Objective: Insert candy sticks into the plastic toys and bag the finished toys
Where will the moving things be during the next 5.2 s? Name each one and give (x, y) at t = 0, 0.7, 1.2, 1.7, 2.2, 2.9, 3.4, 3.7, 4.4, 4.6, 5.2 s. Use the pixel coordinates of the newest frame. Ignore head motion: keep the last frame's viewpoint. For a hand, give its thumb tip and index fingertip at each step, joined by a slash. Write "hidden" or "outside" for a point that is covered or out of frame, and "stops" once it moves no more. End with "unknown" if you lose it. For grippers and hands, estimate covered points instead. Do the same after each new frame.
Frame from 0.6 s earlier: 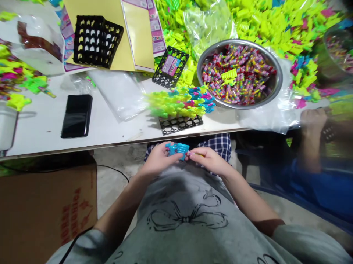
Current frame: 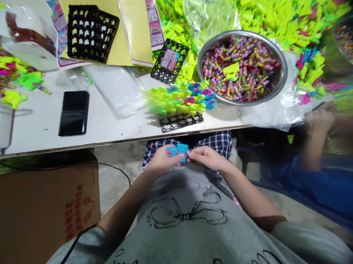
blue plastic toy: (178, 152) (166, 152) (166, 147) (161, 145) (173, 135) (199, 140) (204, 142) (207, 145) (185, 138) (177, 137) (188, 145)
colorful candy stick: (192, 153) (226, 126) hidden hidden hidden hidden hidden hidden hidden hidden hidden
colorful candy stick: hidden hidden hidden hidden (225, 116) (210, 151) (212, 155) (215, 157) (192, 151) (197, 151) (193, 155)
left hand: (186, 155)/(180, 155) (172, 152)/(167, 152) (173, 149)/(166, 145) (168, 146)/(160, 140) (180, 142)/(164, 125) (206, 149)/(190, 127) (210, 153)/(198, 131) (210, 155)/(204, 140) (196, 135)/(191, 126) (179, 131)/(178, 120) (184, 133)/(194, 137)
right hand: (190, 154)/(189, 162) (224, 128)/(216, 125) (214, 62)/(215, 59) (211, 65)/(209, 61) (226, 117)/(229, 117) (211, 151)/(204, 155) (213, 157)/(207, 161) (216, 160)/(207, 163) (194, 155)/(190, 151) (197, 156)/(191, 150) (195, 158)/(186, 162)

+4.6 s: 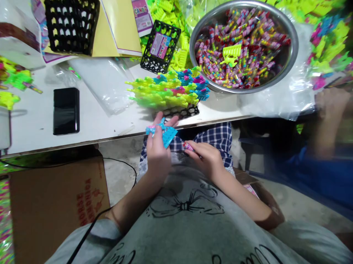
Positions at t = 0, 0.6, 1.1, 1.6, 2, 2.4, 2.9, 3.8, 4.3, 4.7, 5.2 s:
blue plastic toy: (164, 133) (176, 141) (178, 141) (180, 141) (175, 144) (178, 146) (168, 148) (163, 151) (170, 137) (166, 134) (162, 129)
colorful candy stick: (189, 147) (183, 152) (185, 153) (186, 152) (187, 157) (189, 158) (185, 157) (186, 157) (189, 146) (180, 142) (176, 137)
left hand: (165, 127)/(166, 115) (172, 129)/(184, 133) (176, 130)/(186, 133) (177, 131)/(189, 132) (172, 136)/(183, 136) (176, 136)/(187, 137) (171, 141)/(185, 143) (170, 148)/(185, 137) (173, 148)/(176, 136) (172, 140)/(172, 137) (155, 142)/(156, 127)
right hand: (188, 153)/(183, 146) (184, 155)/(177, 159) (183, 159)/(179, 160) (187, 158)/(182, 158) (187, 161)/(182, 158) (188, 163)/(183, 160) (184, 158)/(177, 161) (181, 161)/(176, 141) (184, 151)/(182, 148) (180, 145)/(174, 145) (174, 144)/(174, 140)

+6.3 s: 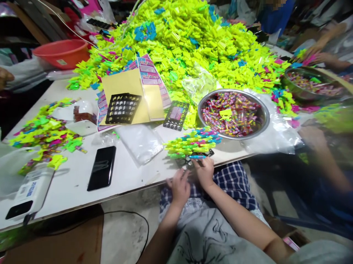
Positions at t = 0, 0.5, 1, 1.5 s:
blue plastic toy: (197, 157) (195, 154) (180, 152) (180, 152)
left hand: (184, 181)/(188, 172) (184, 180)/(188, 171) (171, 177)/(173, 167) (181, 162)/(177, 161)
right hand: (193, 160)/(195, 163) (193, 159)/(193, 159) (209, 170)/(203, 165) (222, 174)/(214, 171)

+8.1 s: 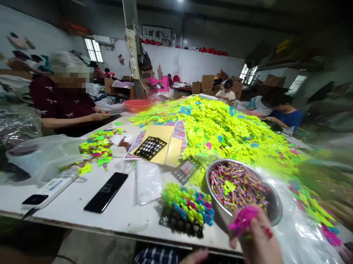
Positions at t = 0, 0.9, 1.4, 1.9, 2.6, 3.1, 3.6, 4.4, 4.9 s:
pink plastic toy: (243, 220) (198, 247) (202, 255) (208, 262) (198, 256) outside outside outside outside
colorful candy stick: (267, 232) (219, 259) outside outside outside outside outside outside outside
right hand: (250, 215)/(241, 212) (221, 260)/(217, 254) outside/(214, 263) outside outside outside outside outside outside

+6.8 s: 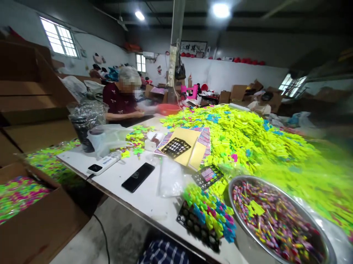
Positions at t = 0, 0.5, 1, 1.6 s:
left hand: (235, 222)/(237, 218) outside outside outside

